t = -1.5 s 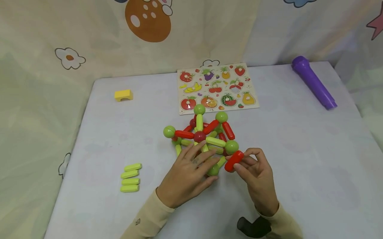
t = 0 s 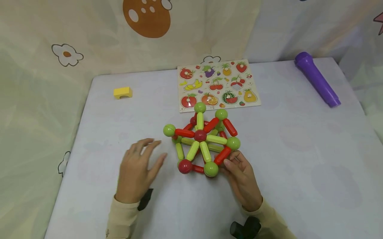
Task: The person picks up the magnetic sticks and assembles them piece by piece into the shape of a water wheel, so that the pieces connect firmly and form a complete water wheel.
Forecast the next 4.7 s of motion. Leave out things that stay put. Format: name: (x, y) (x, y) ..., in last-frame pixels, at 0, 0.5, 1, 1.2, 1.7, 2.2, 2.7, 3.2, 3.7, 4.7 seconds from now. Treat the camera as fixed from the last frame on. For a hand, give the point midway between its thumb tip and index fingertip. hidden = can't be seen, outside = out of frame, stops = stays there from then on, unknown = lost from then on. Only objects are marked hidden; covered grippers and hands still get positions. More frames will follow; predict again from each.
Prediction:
lime green magnetic stick: (134, 165) (134, 164) (186, 168) (200, 165) (194, 166) (191, 163) (190, 163) (193, 164) stops
lime green magnetic stick: (128, 174) (128, 174) (128, 174) (128, 174) (128, 174) (128, 174) (128, 174) (128, 174) (133, 168) (168, 149)
left hand: (165, 153) (136, 165) (186, 171) (208, 177) (188, 166) (180, 159) (183, 159) (159, 160) (140, 166) (169, 145)
right hand: (229, 160) (231, 164) (221, 174) (205, 172) (194, 168) (193, 166) (193, 165) (201, 164) (224, 154) (239, 145)

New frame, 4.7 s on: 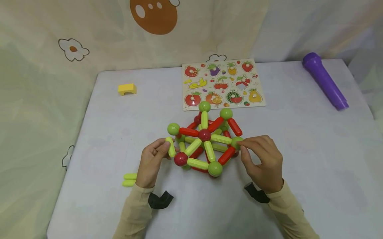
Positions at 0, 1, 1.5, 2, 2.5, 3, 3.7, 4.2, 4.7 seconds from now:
red and green magnetic water wheel: (205, 140) (205, 140) (205, 140) (205, 141) (223, 144) (229, 138) (222, 138) stops
red magnetic stick: (227, 155) (227, 155) (227, 155) (227, 155) (252, 145) (256, 127) (248, 125) stops
lime green magnetic stick: (197, 164) (197, 164) (197, 164) (197, 164) (235, 171) (252, 155) (246, 152) stops
lime green magnetic stick: (171, 147) (178, 142) (177, 142) (177, 142) (203, 164) (223, 163) (218, 162) stops
lime green magnetic stick: (130, 177) (130, 177) (134, 175) (137, 172) (139, 166) (174, 153) (197, 142) stops
left hand: (172, 143) (171, 140) (140, 174) (141, 174) (142, 168) (176, 153) (196, 141) (192, 117) (194, 126)
right hand: (243, 146) (243, 145) (227, 165) (211, 171) (249, 169) (264, 143) (257, 139) stops

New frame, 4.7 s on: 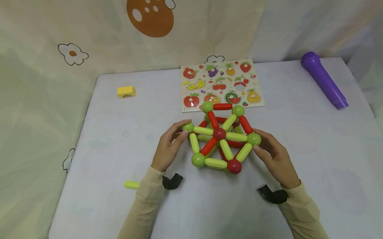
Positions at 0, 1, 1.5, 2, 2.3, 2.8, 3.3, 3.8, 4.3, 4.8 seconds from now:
red and green magnetic water wheel: (220, 138) (221, 138) (220, 138) (220, 138) (220, 138) (220, 138) (233, 150) (236, 151) (235, 152) (215, 150)
red magnetic stick: (245, 125) (245, 125) (245, 125) (245, 125) (245, 125) (245, 125) (251, 127) (252, 126) (249, 126) (220, 120)
lime green magnetic stick: (244, 152) (244, 152) (244, 152) (244, 152) (244, 152) (244, 152) (263, 155) (267, 153) (266, 152) (243, 138)
lime green magnetic stick: (216, 163) (216, 163) (216, 163) (216, 163) (216, 163) (216, 163) (244, 177) (250, 177) (251, 178) (238, 168)
lime green magnetic stick: (194, 143) (194, 143) (193, 144) (193, 144) (193, 144) (193, 144) (212, 169) (218, 172) (218, 174) (209, 177)
lime green magnetic stick: (132, 185) (132, 185) (132, 185) (132, 185) (132, 186) (135, 181) (167, 140) (204, 143) (205, 146) (187, 154)
left hand: (191, 127) (184, 129) (188, 142) (144, 170) (137, 180) (137, 184) (171, 146) (205, 144) (207, 148) (190, 156)
right hand: (255, 139) (255, 139) (255, 139) (252, 143) (257, 156) (228, 170) (253, 175) (261, 172) (260, 171) (244, 160)

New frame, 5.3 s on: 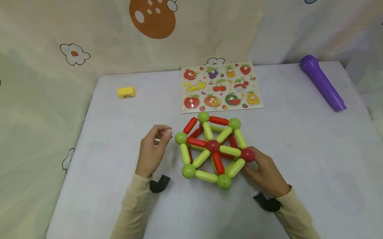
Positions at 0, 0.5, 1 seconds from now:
left hand: (175, 133) (195, 123) (195, 125)
right hand: (242, 160) (239, 119) (207, 116)

